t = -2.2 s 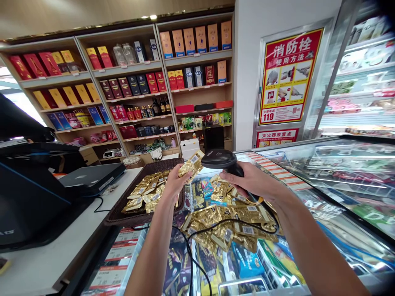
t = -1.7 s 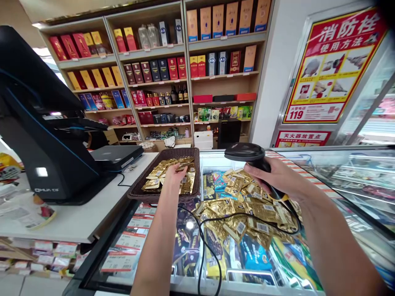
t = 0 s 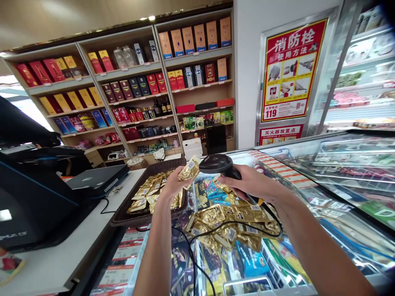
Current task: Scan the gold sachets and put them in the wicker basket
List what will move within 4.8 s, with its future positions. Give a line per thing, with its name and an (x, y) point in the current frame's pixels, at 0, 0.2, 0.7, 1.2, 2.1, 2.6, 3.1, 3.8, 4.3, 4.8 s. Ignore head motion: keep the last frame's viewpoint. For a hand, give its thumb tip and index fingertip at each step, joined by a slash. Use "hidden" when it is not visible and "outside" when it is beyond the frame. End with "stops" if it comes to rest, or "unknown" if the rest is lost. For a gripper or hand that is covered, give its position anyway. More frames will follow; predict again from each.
black barcode scanner: (218, 166) (218, 168) (218, 168) (220, 170) (240, 156) (253, 147) (234, 160) (224, 162) (220, 168) (219, 169)
gold sachet: (189, 170) (191, 169) (191, 168) (181, 177) hidden hidden hidden hidden hidden hidden
gold sachet: hidden hidden hidden hidden hidden hidden (212, 189) (196, 172) (193, 172) (193, 172)
left hand: (194, 181)/(191, 173) (194, 181)/(192, 173) (195, 181)/(193, 172) (185, 185)/(181, 178) (205, 172)/(201, 170) unknown
right hand: (218, 180)/(228, 186) (217, 183)/(228, 188) (218, 185)/(228, 188) (218, 187)/(229, 190) (239, 170)/(247, 169) (252, 163)/(257, 163) (235, 176)/(238, 172) (223, 179)/(235, 182) (220, 184)/(230, 186) (219, 186)/(229, 188)

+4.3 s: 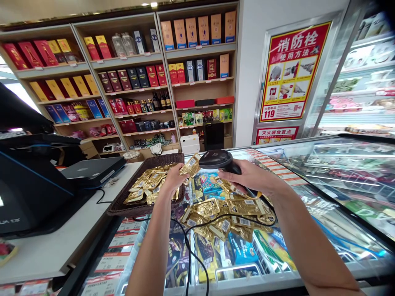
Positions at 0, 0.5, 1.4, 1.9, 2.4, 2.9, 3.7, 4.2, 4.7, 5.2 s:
black barcode scanner: (218, 161) (218, 162) (217, 165) (231, 157) (226, 161) (217, 167) (211, 176) (209, 177) (210, 176) (219, 168)
gold sachet: (191, 166) (191, 166) (178, 167) hidden hidden hidden hidden hidden hidden hidden
gold sachet: hidden hidden hidden hidden (200, 184) (185, 175) (185, 174) (184, 174) (171, 177) hidden
left hand: (190, 175)/(190, 170) (190, 175)/(190, 170) (176, 177)/(175, 172) (206, 211)/(208, 200) (204, 183)/(200, 183) (187, 167)/(187, 172) (185, 165)/(184, 172) (185, 166)/(184, 172) (171, 167)/(169, 169) (192, 184)/(191, 185)
right hand: (218, 176)/(228, 179) (217, 178)/(226, 181) (217, 181)/(227, 184) (230, 175)/(240, 177) (226, 181)/(234, 179) (218, 185)/(222, 182) (214, 197)/(219, 189) (212, 198)/(217, 190) (213, 197)/(219, 190) (221, 189)/(226, 184)

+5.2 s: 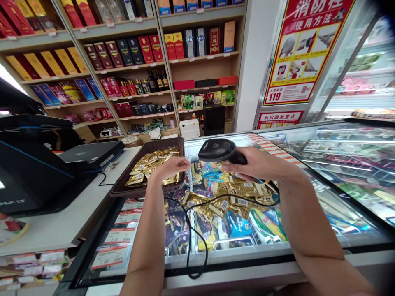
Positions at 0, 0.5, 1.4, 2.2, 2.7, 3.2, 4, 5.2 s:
black barcode scanner: (220, 151) (244, 139) (237, 185) (214, 149) (209, 144) (208, 147) (235, 132) (222, 137)
left hand: (191, 168)/(190, 168) (199, 201)/(201, 191) unknown
right hand: (221, 171)/(227, 167) (244, 163)/(253, 161) (235, 200)/(250, 208) (210, 166)/(222, 169) (209, 159)/(223, 166) (208, 164)/(221, 168) (233, 148)/(243, 150) (219, 152)/(229, 157)

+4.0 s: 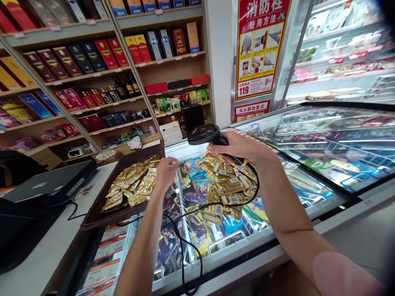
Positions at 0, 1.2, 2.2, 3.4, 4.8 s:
black barcode scanner: (207, 136) (195, 143) (195, 147) (212, 133) (197, 148)
gold sachet: hidden (164, 155) (150, 158) hidden hidden
left hand: (179, 164)/(179, 164) (168, 161)/(162, 158) (153, 164)/(147, 161) (222, 194)/(221, 183) (156, 155)/(155, 154)
right hand: (207, 153)/(218, 153) (194, 160)/(206, 162) (194, 163)/(207, 165) (210, 154)/(217, 152) (198, 165)/(207, 166)

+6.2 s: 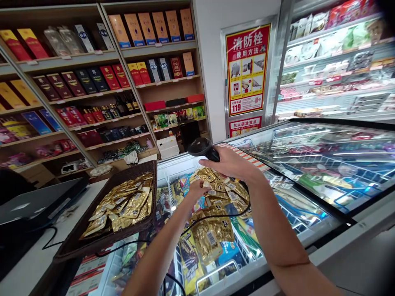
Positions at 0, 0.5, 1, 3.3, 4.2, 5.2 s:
black barcode scanner: (203, 149) (186, 158) (178, 170) (199, 152) (179, 168) (182, 169)
gold sachet: (202, 183) (159, 173) (154, 172) hidden hidden hidden
gold sachet: hidden hidden hidden (189, 177) (158, 168) (139, 187)
left hand: (212, 187)/(206, 187) (155, 178)/(153, 175) (150, 177)/(149, 175) (186, 170)/(185, 173) (146, 175)/(147, 170) (122, 186)/(136, 180)
right hand: (200, 163)/(208, 160) (185, 176)/(195, 174) (177, 187)/(190, 187) (196, 168)/(204, 167) (177, 187)/(194, 187) (179, 187)/(196, 189)

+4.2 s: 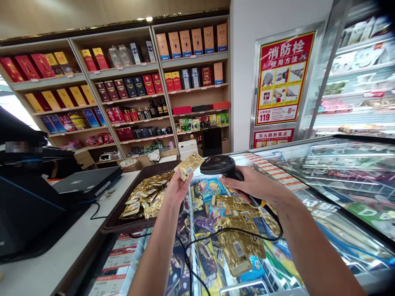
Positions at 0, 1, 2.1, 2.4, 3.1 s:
black barcode scanner: (220, 166) (221, 168) (230, 161) (226, 164) (229, 164)
gold sachet: (189, 165) (169, 180) hidden hidden hidden
gold sachet: hidden hidden hidden (223, 205) (190, 169)
left hand: (179, 169)/(180, 165) (156, 176)/(167, 173) (220, 207)/(218, 190) (225, 212)/(219, 200) (185, 171)/(185, 170)
right hand: (219, 183)/(233, 187) (219, 184)/(233, 190) (228, 179)/(237, 180) (224, 183)/(234, 182) (229, 185)/(237, 188)

